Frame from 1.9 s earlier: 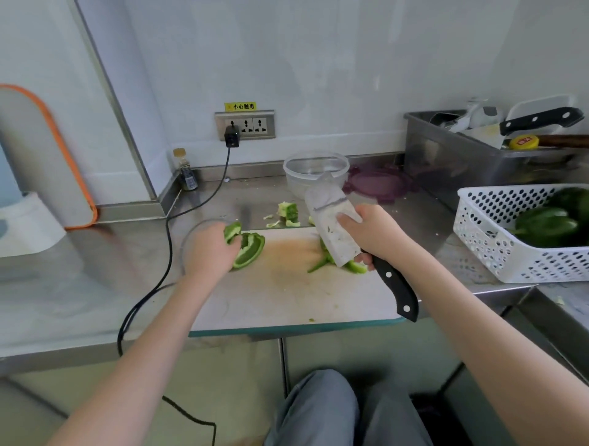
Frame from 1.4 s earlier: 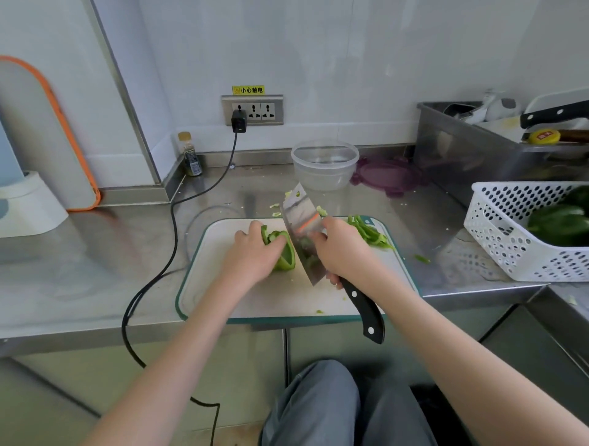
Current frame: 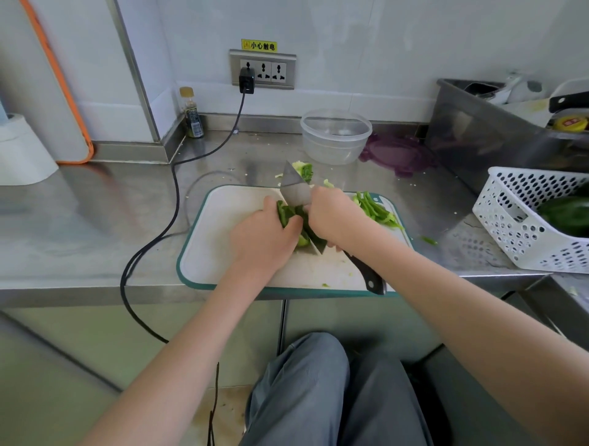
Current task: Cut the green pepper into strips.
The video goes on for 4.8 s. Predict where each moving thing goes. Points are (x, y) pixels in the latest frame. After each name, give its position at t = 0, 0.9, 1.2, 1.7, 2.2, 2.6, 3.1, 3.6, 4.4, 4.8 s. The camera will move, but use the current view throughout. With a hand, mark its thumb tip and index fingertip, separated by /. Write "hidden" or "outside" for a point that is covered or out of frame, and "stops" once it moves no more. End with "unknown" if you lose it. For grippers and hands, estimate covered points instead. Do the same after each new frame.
black-handled cleaver: (302, 204) (317, 213) (315, 211) (309, 210) (293, 194) (302, 200) (309, 203) (306, 203) (321, 209) (316, 211)
green pepper piece: (291, 223) (296, 226) (297, 226) (298, 227) (296, 230) (299, 230) stops
left hand: (292, 212)/(275, 215) (295, 221)/(285, 211) (301, 224)/(285, 215) (300, 225)/(285, 221) (296, 223)/(281, 223) (297, 223)/(283, 224) (300, 227)/(282, 220) (316, 238)/(296, 219) (307, 231)/(287, 214) (308, 232)/(285, 223)
right hand: (317, 208)/(315, 208) (324, 199)/(328, 206) (321, 198)/(323, 202) (317, 205)/(320, 208) (308, 202)/(306, 199) (315, 203)/(314, 202) (327, 203)/(320, 209) (321, 207)/(321, 205) (325, 193)/(329, 197) (327, 200)/(331, 205)

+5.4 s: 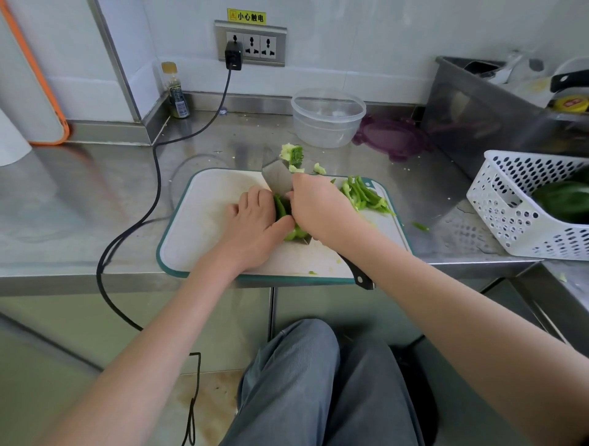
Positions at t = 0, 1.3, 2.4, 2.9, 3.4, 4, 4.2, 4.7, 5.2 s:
black-handled cleaver: (283, 182) (303, 190) (302, 186) (296, 185) (281, 174) (274, 173) (287, 184) (282, 178) (289, 181)
left hand: (288, 218)/(272, 212) (293, 222)/(272, 203) (302, 214)/(282, 198) (300, 217)/(282, 201) (297, 218)/(281, 206) (294, 219)/(277, 208) (292, 215)/(274, 206) (294, 212)/(273, 204) (285, 210)/(270, 193)
right hand: (299, 191)/(297, 191) (315, 185)/(322, 184) (314, 190)/(318, 184) (315, 198)/(312, 192) (303, 191)/(297, 184) (296, 185)/(292, 180) (304, 186)/(304, 192) (303, 188)/(300, 186) (306, 187)/(303, 186)

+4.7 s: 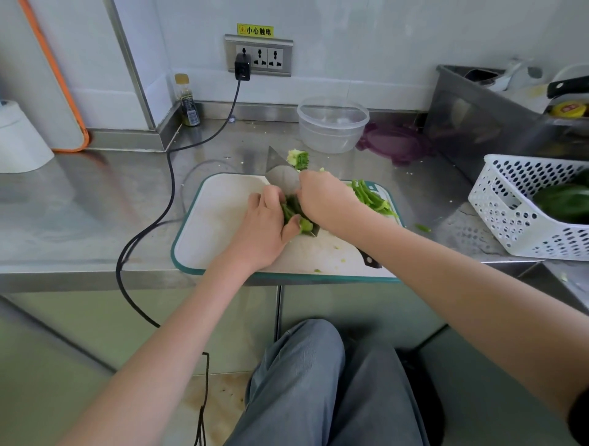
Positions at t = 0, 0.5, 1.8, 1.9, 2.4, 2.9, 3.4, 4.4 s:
black-handled cleaver: (288, 181) (295, 185) (303, 192) (299, 192) (289, 183) (297, 189) (289, 177) (316, 182)
green pepper piece: (294, 213) (287, 212) (289, 213) (288, 214) (286, 213) (281, 211) (286, 212) (279, 205)
left hand: (300, 213)/(280, 206) (291, 211)/(277, 196) (296, 218)/(282, 194) (296, 219)/(281, 196) (293, 218)/(279, 196) (283, 209)/(272, 197) (288, 215)/(278, 196) (291, 220)/(275, 194)
right hand: (308, 191)/(306, 189) (311, 189)/(308, 189) (319, 198)/(318, 196) (314, 199)/(311, 198) (303, 202)/(309, 187) (317, 194)/(313, 192) (307, 191)/(305, 186) (323, 169)/(324, 180)

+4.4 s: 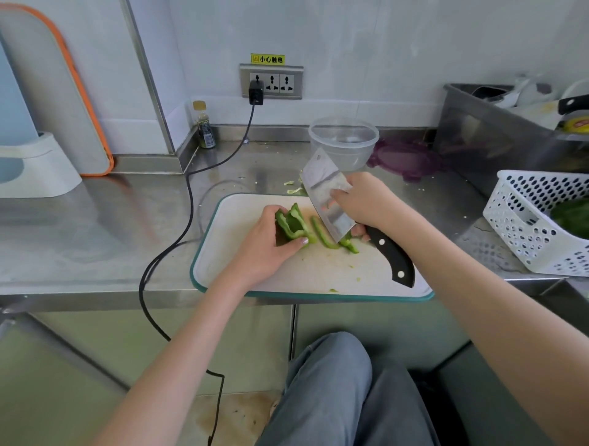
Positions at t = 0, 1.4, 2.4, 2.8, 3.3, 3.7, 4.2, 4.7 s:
black-handled cleaver: (329, 202) (304, 202) (328, 204) (314, 211) (301, 206) (291, 201) (296, 206) (285, 192)
right hand: (336, 189)/(337, 200) (321, 213)/(316, 217) (334, 194)/(338, 200) (322, 203)/(327, 208) (317, 215)/(314, 212) (310, 218)/(311, 207) (313, 215)/(313, 215) (303, 207)/(301, 201)

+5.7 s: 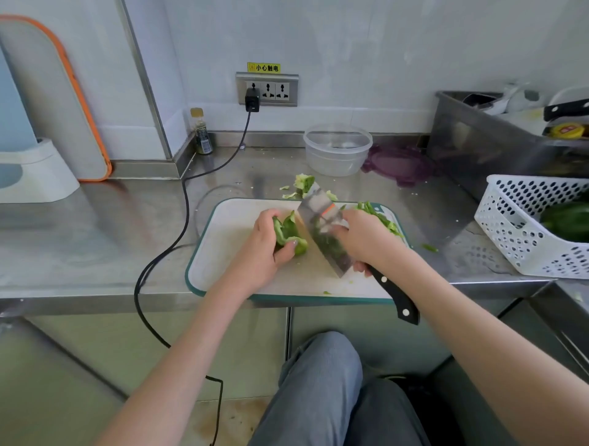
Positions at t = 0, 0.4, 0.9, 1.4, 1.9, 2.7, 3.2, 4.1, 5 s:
black-handled cleaver: (327, 234) (328, 223) (314, 221) (300, 213) (306, 224) (327, 219) (326, 224) (367, 191) (391, 191)
green pepper piece: (290, 235) (294, 237) (294, 237) (295, 241) (293, 241) (289, 236) (291, 241) (297, 246) (297, 246)
left hand: (294, 237)/(281, 211) (298, 241)/(284, 220) (299, 243)/(283, 222) (297, 247)/(285, 224) (293, 242)/(282, 223) (290, 235)/(282, 218) (302, 249)/(289, 223) (316, 162)/(355, 183) (342, 197)/(341, 190)
right hand: (336, 226)/(339, 227) (336, 211)/(336, 214) (323, 216)/(324, 220) (313, 217)/(313, 221) (320, 229)/(322, 228) (338, 211)/(340, 213) (334, 218)/(338, 217) (377, 183)/(377, 204) (406, 174)/(412, 198)

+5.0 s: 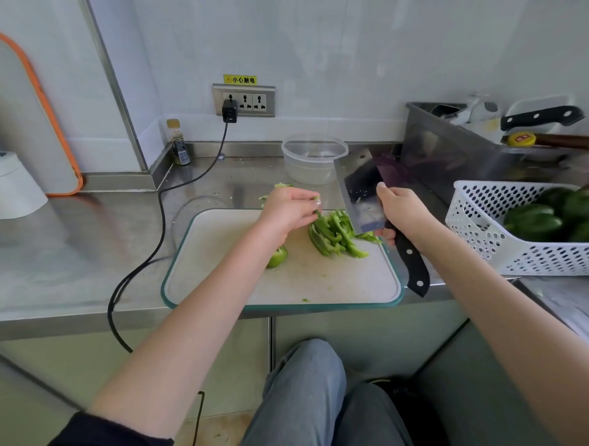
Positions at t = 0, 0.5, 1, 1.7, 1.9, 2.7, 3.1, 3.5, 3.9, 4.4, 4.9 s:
black-handled cleaver: (364, 199) (344, 205) (292, 217) (281, 222) (280, 222) (280, 221) (278, 221) (269, 211) (274, 214) (273, 213) (310, 220)
green pepper piece: (277, 256) (277, 256) (267, 248) (267, 249) (268, 250) (265, 251) (265, 252) (265, 253) (265, 251) (266, 252) (266, 245)
left hand: (318, 206)/(317, 198) (267, 213)/(279, 206) (274, 240)/(271, 230) (273, 240)/(275, 248) (273, 239)/(275, 245) (273, 243)/(272, 241) (275, 242)/(272, 245) (272, 243)/(272, 243) (271, 245)/(273, 246) (271, 245)/(276, 247) (279, 262)/(280, 250)
right hand: (378, 182)/(385, 205) (344, 199)/(349, 209) (299, 211)/(297, 219) (291, 223)/(297, 231) (291, 223)/(297, 232) (289, 220)/(298, 228) (289, 222)/(297, 230) (281, 218)/(280, 224) (284, 222)/(289, 224) (283, 217)/(288, 220) (318, 215)/(326, 223)

